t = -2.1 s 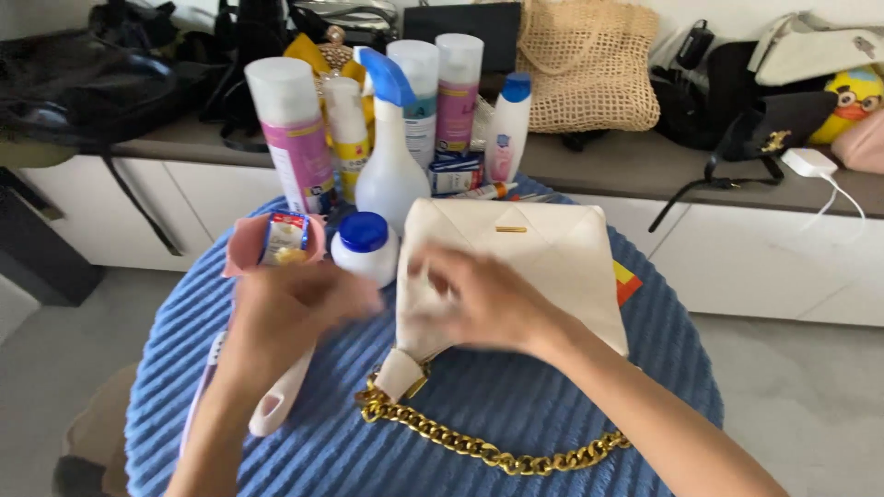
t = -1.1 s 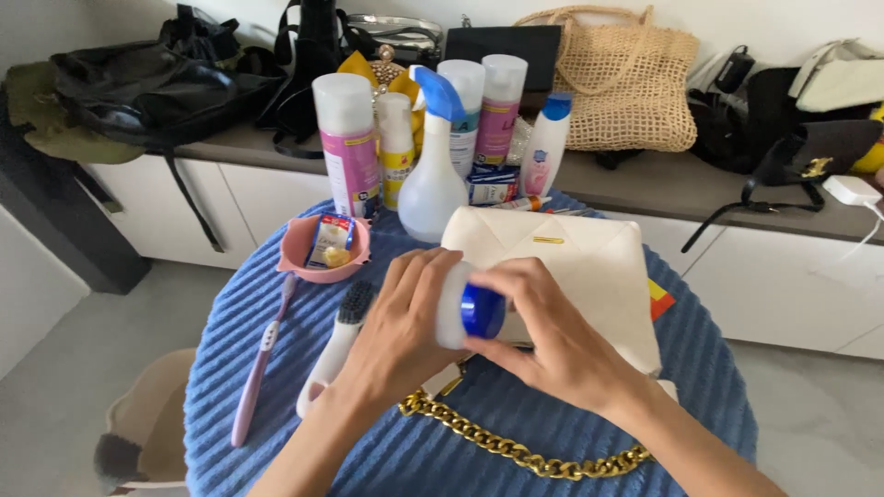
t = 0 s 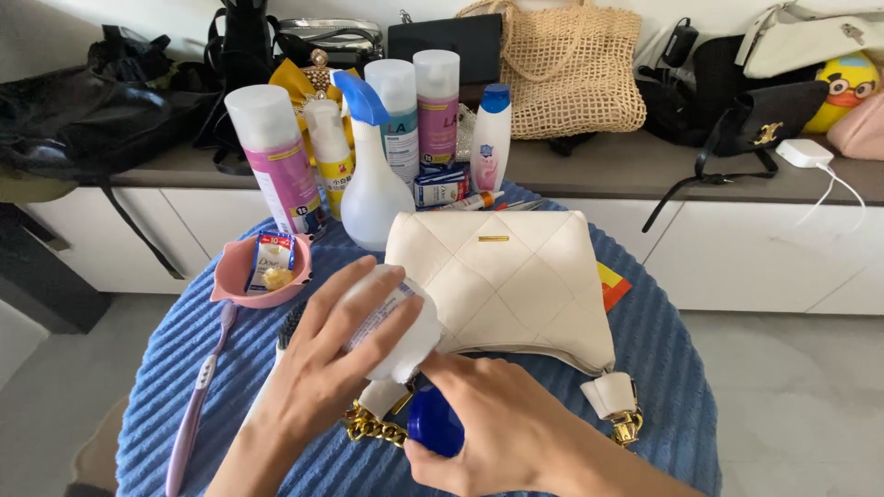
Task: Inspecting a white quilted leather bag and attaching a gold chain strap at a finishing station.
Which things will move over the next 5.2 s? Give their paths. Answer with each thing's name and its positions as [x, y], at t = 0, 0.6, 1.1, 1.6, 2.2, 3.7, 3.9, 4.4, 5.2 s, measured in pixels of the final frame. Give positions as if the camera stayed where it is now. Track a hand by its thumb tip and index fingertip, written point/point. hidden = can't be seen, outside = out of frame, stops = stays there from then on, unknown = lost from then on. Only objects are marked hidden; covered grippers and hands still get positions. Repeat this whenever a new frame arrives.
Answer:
white cream jar: [387, 326] [352, 291] [404, 327] [395, 326] [354, 256] [348, 286] stops
blue jar lid: [434, 421] [499, 345] [438, 335] [430, 335] [352, 232] [345, 258] stops
left hand: [395, 342]/[414, 304] [381, 303]/[331, 243] [401, 348]/[397, 279] [387, 334]/[396, 283] [387, 267]/[335, 226] [577, 477]/[556, 473] [624, 431]/[600, 430] [540, 350]/[533, 353] [548, 393]/[551, 391]
right hand: [409, 445]/[408, 376] [460, 397]/[466, 271] [439, 369]/[441, 280] [423, 370]/[484, 237] [696, 298]/[716, 211] [779, 414]/[721, 372] [769, 399]/[719, 354] [743, 385]/[711, 349] [677, 370]/[615, 353]

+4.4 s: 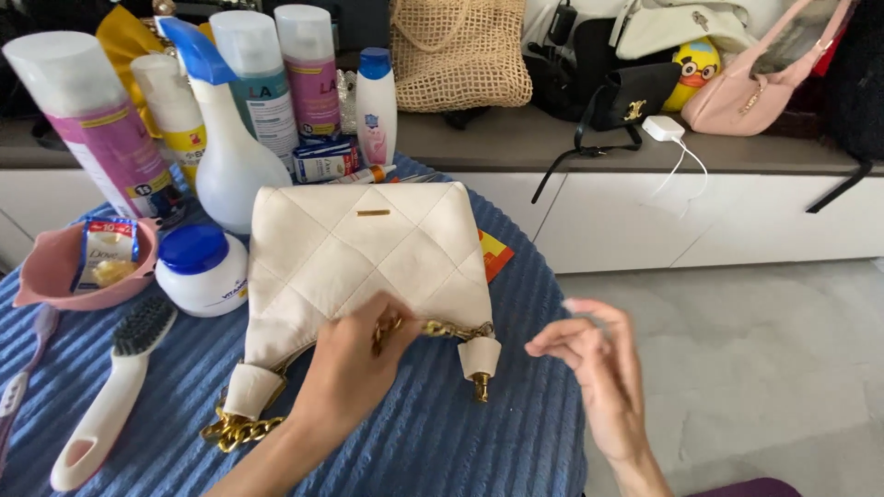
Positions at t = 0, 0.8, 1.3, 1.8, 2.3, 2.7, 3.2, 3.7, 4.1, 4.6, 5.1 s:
left hand: [418, 327]/[412, 331] [428, 369]/[433, 366] [431, 368]/[435, 363] [422, 370]/[417, 367] [410, 355]/[418, 379] [409, 355]/[418, 377] [407, 351]/[415, 378] [405, 344]/[414, 373] stops
right hand: [591, 339]/[569, 309] [537, 332]/[491, 322] [528, 378]/[494, 310] [511, 391]/[482, 323] [511, 394]/[479, 325] [506, 382]/[472, 338] [483, 422]/[455, 332] [494, 414]/[454, 330] [489, 404]/[469, 310] [487, 396]/[458, 311] [553, 384]/[520, 297]

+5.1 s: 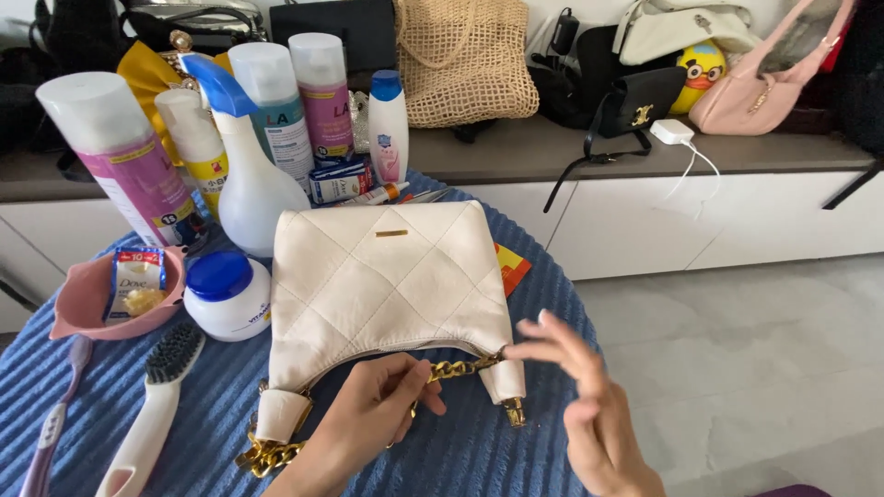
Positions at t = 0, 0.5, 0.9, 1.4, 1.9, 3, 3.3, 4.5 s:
left hand: [429, 362]/[440, 395] [440, 377]/[443, 411] [479, 404]/[470, 398] [508, 388]/[481, 402] [484, 391]/[504, 388] [473, 393]/[503, 379] [473, 390]/[505, 385] [500, 406]/[497, 388]
right hand: [589, 405]/[547, 315] [591, 397]/[541, 327] [608, 403]/[554, 355] [633, 407]/[572, 353] [584, 436]/[525, 386] [579, 435]/[503, 408] [562, 476]/[517, 358] [560, 440]/[531, 354]

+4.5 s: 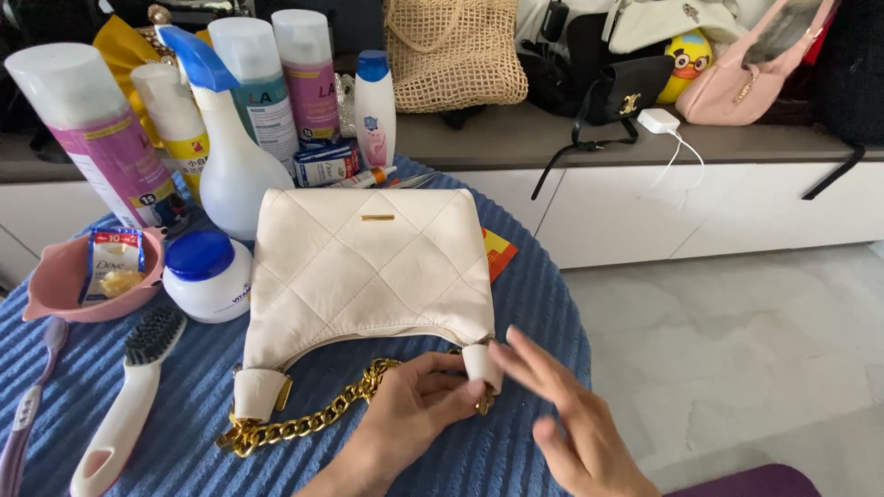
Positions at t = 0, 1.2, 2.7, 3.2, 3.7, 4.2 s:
left hand: [484, 384]/[481, 368] [494, 413]/[492, 356] [480, 403]/[468, 374] [475, 405]/[462, 369] [485, 409]/[463, 369] [519, 448]/[493, 377]
right hand: [541, 412]/[514, 333] [577, 452]/[540, 355] [527, 479]/[487, 382] [527, 447]/[468, 359] [577, 438]/[510, 352] [560, 449]/[503, 361]

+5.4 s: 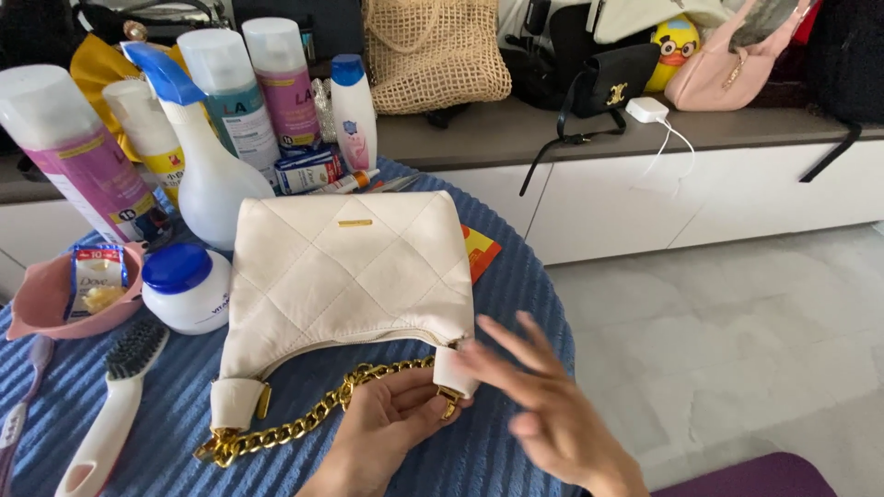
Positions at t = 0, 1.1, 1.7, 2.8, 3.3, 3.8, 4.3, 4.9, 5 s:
white quilted bag with gold chain: [352, 279] [356, 280] [354, 275] [355, 276] [355, 276] [353, 275] [358, 273] [337, 255] [322, 241]
left hand: [450, 402]/[459, 373] [513, 372]/[500, 352] [494, 312]/[483, 291] [444, 369]/[465, 349] [446, 374]/[464, 341] [475, 369]/[474, 343] [472, 308]/[469, 298] [374, 244]/[429, 230] [363, 220]/[422, 209]
right hand: [523, 426]/[460, 349] [696, 444]/[642, 352] [546, 394]/[519, 324] [540, 414]/[505, 352] [546, 415]/[523, 350] [584, 440]/[540, 355] [570, 414]/[540, 330] [583, 414]/[523, 338] [568, 387]/[548, 315]

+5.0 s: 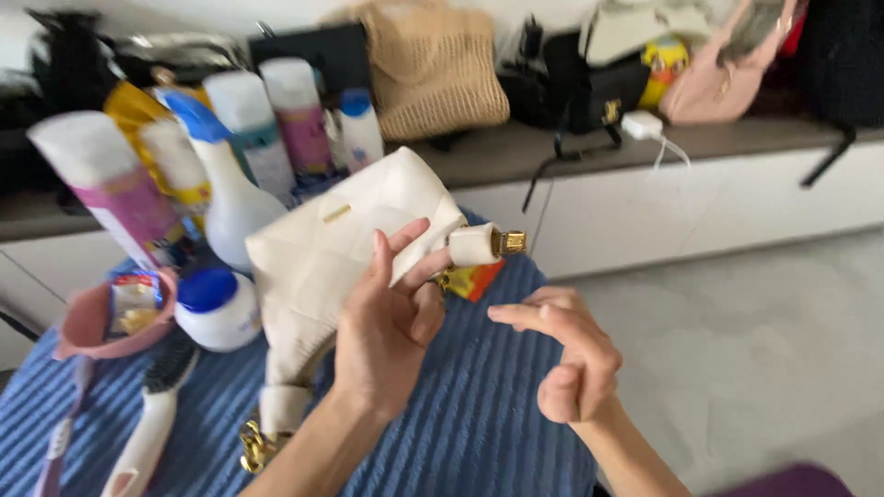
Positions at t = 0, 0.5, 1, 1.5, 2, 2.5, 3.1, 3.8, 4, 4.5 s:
white quilted bag with gold chain: [343, 255] [290, 211] [244, 226] [254, 226] [251, 211] [252, 211] [255, 209] [284, 227] stops
left hand: [378, 235]/[429, 224] [269, 180]/[354, 170] [260, 162]/[320, 151] [325, 173]/[323, 136] [228, 181]/[293, 139] [216, 193]/[297, 143] [210, 202]/[306, 142] [267, 216]/[337, 158] [272, 214]/[345, 155] [274, 212]/[345, 153]
right hand: [564, 375]/[544, 312] [437, 269]/[422, 199] [414, 195]/[431, 94] [407, 236]/[395, 149] [380, 265]/[353, 206] [399, 240]/[367, 168] [355, 296]/[336, 206] [379, 278]/[369, 161] [385, 252]/[383, 144] [397, 247]/[381, 162]

